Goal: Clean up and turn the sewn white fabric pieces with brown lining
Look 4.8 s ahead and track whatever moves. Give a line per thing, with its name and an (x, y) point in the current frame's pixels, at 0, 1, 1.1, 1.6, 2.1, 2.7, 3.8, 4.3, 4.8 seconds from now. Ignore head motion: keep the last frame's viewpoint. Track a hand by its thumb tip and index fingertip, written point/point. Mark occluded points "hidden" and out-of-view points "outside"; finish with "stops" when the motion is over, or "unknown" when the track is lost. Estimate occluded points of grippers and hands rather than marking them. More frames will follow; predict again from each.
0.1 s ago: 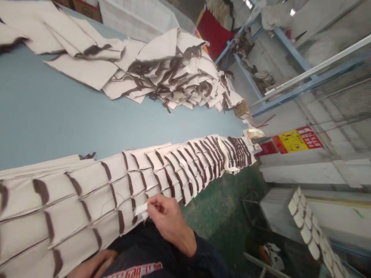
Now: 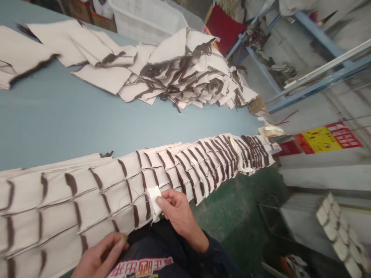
small white fabric strip: (154, 201) outside outside outside hidden hidden outside outside outside
right hand: (149, 198)/(153, 209) outside outside unknown

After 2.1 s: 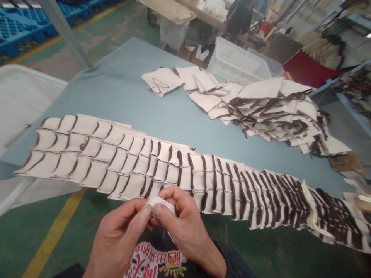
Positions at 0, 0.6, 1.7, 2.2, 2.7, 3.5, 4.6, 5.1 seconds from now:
small white fabric strip: (161, 205) (135, 197) (138, 191) (117, 187) (98, 183) hidden outside outside
sewn white fabric piece with brown lining: (32, 148) (32, 148) (32, 148) (43, 155) (25, 145) outside outside outside
left hand: (150, 206)/(149, 223) (123, 199)/(128, 209) (93, 195)/(97, 184) (50, 127)/(49, 128) (25, 108)/(28, 113) outside outside outside
right hand: (146, 207)/(151, 208) (124, 196)/(129, 203) (127, 191)/(139, 199) unknown

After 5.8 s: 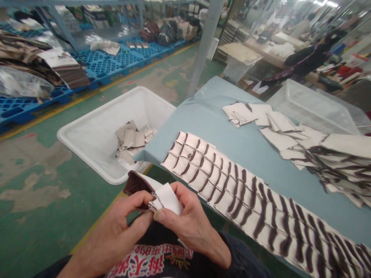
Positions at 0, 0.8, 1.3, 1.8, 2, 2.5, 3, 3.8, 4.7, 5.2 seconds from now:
small white fabric strip: (168, 198) (167, 202) (170, 198) (171, 187) (170, 187) (169, 188) (167, 187) (172, 188) (166, 187) (157, 194)
sewn white fabric piece with brown lining: (145, 192) (140, 200) (147, 194) (150, 189) (150, 187) (149, 187) (149, 185) (158, 198) (161, 207) (161, 215)
left hand: (151, 208)/(152, 217) (145, 210)/(149, 224) (152, 205)/(151, 216) (154, 196)/(158, 204) (154, 196)/(157, 208) (151, 195)/(155, 203) (153, 191)/(155, 204) (155, 202)/(153, 218) (153, 197)/(146, 219) (152, 197)/(153, 216)
right hand: (143, 212)/(158, 203) (144, 216)/(156, 205) (148, 209)/(159, 201) (153, 196)/(159, 190) (152, 194)/(158, 189) (151, 193)/(158, 190) (151, 192)/(157, 190) (155, 198)/(164, 192) (148, 200)/(158, 194) (153, 193)/(151, 198)

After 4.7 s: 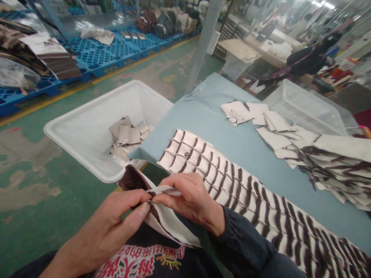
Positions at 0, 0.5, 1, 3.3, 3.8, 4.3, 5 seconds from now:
small white fabric strip: (163, 190) (152, 197) (152, 182) (161, 191) (159, 190) (159, 192) (155, 198)
sewn white fabric piece with brown lining: (157, 212) (157, 219) (152, 218) (142, 203) (142, 203) (142, 205) (133, 200)
left hand: (149, 201)/(141, 225) (148, 201)/(148, 220) (145, 195)/(131, 215) (146, 185)/(141, 210) unknown
right hand: (143, 206)/(154, 197) (149, 196)/(146, 201) (143, 187)/(154, 194) (154, 193)/(158, 198) (150, 189)/(155, 194) (148, 192)/(155, 195) (139, 205)/(153, 195)

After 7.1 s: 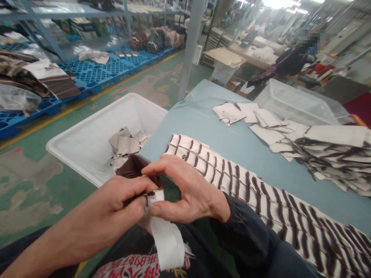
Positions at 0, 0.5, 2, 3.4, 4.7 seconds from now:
small white fabric strip: (166, 238) (162, 244) (144, 240) (156, 262) hidden
sewn white fabric piece with brown lining: (144, 197) (150, 193) (137, 201) (148, 217) (141, 223)
left hand: (146, 198)/(150, 217) (146, 202)/(150, 210) (132, 205)/(123, 220) (147, 216)/(128, 240) (127, 204)/(129, 215)
right hand: (142, 210)/(146, 184) (147, 212)/(169, 207) (150, 210)/(150, 216) (128, 260)/(158, 232) (122, 221)/(138, 200)

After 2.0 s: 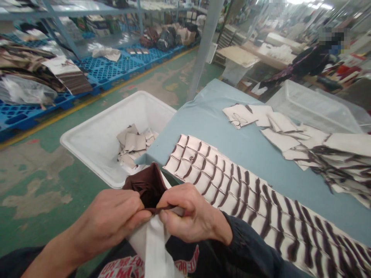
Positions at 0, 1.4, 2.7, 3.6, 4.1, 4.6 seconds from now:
small white fabric strip: (155, 249) (170, 276) hidden hidden hidden hidden
sewn white fabric piece with brown lining: (148, 205) (161, 224) (152, 230) (157, 223) (151, 220) (148, 219)
left hand: (144, 210)/(133, 224) (159, 223)/(140, 248) (138, 208)/(140, 220) (147, 197)/(147, 210) (143, 199)/(152, 204) (150, 194)/(155, 203)
right hand: (161, 216)/(161, 222) (143, 275)/(170, 241) (135, 228)/(149, 204) (146, 198)/(154, 199) (153, 194)/(151, 191) (151, 194)/(153, 195)

